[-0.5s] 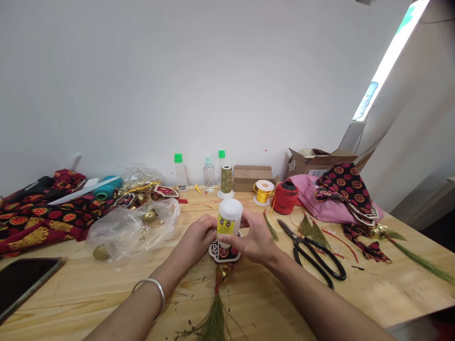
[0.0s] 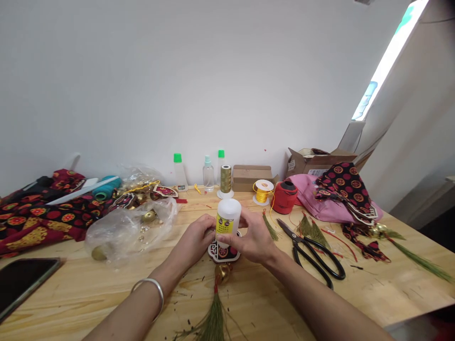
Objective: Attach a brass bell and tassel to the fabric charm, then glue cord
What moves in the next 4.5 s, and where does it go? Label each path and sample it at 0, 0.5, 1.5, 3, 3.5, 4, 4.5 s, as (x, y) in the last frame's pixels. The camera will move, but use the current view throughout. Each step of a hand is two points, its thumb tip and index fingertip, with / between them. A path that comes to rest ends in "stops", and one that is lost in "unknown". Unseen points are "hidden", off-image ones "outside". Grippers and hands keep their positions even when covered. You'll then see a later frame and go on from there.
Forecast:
white glue bottle with yellow label: (227, 221) (249, 202) (255, 197) stops
left hand: (219, 232)/(222, 235) (219, 228)/(220, 231) (223, 246)/(226, 247) (215, 257)/(227, 242) stops
right hand: (219, 238)/(222, 221) (247, 200)/(247, 199) (254, 196)/(252, 195) stops

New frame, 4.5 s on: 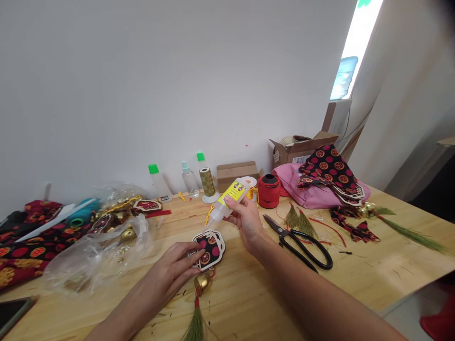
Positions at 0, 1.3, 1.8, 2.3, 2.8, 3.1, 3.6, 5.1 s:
white glue bottle with yellow label: (230, 197) (230, 197) (232, 197) (231, 205) (229, 208) (229, 207) (228, 201) (213, 212)
left hand: (196, 270)/(208, 253) (193, 270)/(209, 255) (191, 268)/(206, 251) (35, 238)/(59, 227) (119, 268)/(125, 272) (122, 267)/(128, 272) (114, 256)/(117, 254) (206, 230)/(211, 227)
right hand: (226, 198)/(228, 197) (227, 198)/(228, 196) (228, 197)/(229, 195) (233, 200)/(231, 198) (227, 206)/(229, 200) (227, 202)/(228, 200) (217, 206)/(225, 199) (204, 228)/(210, 215)

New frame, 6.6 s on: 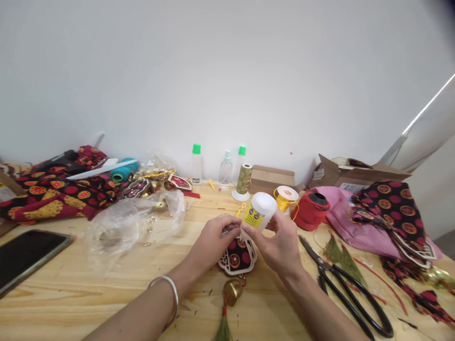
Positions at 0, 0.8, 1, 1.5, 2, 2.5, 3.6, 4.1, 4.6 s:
white glue bottle with yellow label: (258, 214) (259, 213) (259, 212) (259, 212) (258, 214) (263, 211) (287, 204) (289, 203) (288, 207)
left hand: (242, 228)/(247, 226) (241, 229)/(248, 225) (241, 229)/(247, 227) (241, 228)/(248, 226) (241, 228)/(247, 224) (241, 228)/(247, 227) (244, 238)/(248, 231) (239, 236)/(246, 233) (232, 252)/(247, 240)
right hand: (246, 225)/(255, 216) (246, 224)/(254, 216) (246, 225)/(254, 216) (247, 225)/(255, 216) (245, 225)/(254, 217) (248, 224)/(257, 215) (279, 203)/(283, 200) (282, 201)/(286, 199) (290, 201)/(287, 200)

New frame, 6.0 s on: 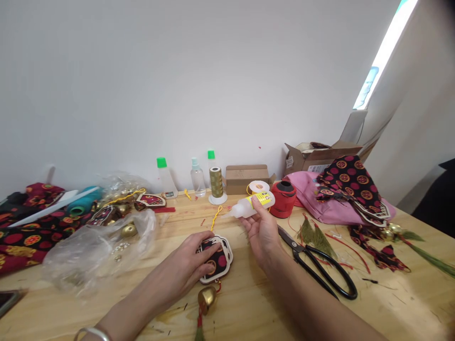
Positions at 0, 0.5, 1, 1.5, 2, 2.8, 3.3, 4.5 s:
white glue bottle with yellow label: (253, 204) (252, 202) (241, 213) (243, 212) (241, 212) (242, 212) (236, 220) (229, 213)
left hand: (209, 261)/(223, 245) (205, 258)/(219, 238) (102, 265)/(106, 272) (119, 250)/(126, 254) (103, 259)/(121, 257) (112, 262)/(117, 269) (110, 247)/(109, 251) (216, 212)/(217, 208)
right hand: (253, 198)/(253, 198) (253, 197)/(252, 196) (244, 204)/(238, 202) (243, 204)/(240, 202) (242, 204)/(240, 203) (244, 204)/(240, 203) (236, 205)/(230, 217) (230, 218)/(234, 208)

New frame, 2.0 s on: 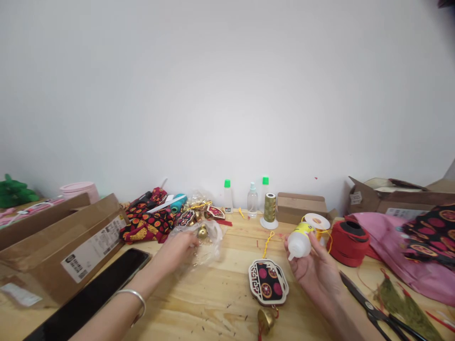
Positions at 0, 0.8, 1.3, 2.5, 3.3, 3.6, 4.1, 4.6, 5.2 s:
white glue bottle with yellow label: (300, 242) (301, 242) (296, 249) (285, 238) stops
left hand: (191, 247)/(199, 249) (196, 251)/(197, 258) (200, 240)/(198, 242) (275, 234)/(276, 231) (266, 278)/(263, 266) (268, 278)/(260, 263) (267, 272)/(254, 260) (265, 273)/(251, 257) (272, 266)/(259, 255)
right hand: (303, 234)/(300, 231) (304, 234)/(300, 232) (296, 233)/(290, 243) (288, 244)/(290, 235) (266, 284)/(260, 284) (267, 279)/(262, 283) (268, 273)/(261, 276) (267, 269)/(262, 276) (274, 264)/(270, 272)

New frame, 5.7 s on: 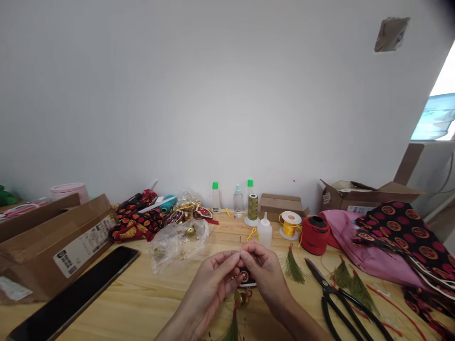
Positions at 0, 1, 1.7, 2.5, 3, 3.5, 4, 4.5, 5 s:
white glue bottle with yellow label: (264, 232) (264, 232) (264, 232) (264, 232) (264, 232) (264, 232) (266, 226) (273, 209) (273, 233)
left hand: (241, 256)/(243, 256) (237, 266)/(238, 275) (239, 259)/(238, 274) unknown
right hand: (242, 252)/(240, 258) (239, 264)/(232, 265) (240, 256)/(240, 265) (251, 244)/(256, 258) (246, 248)/(244, 263) (265, 233)/(259, 235) (260, 234)/(262, 225) (277, 212)/(278, 203) (279, 218)/(268, 225)

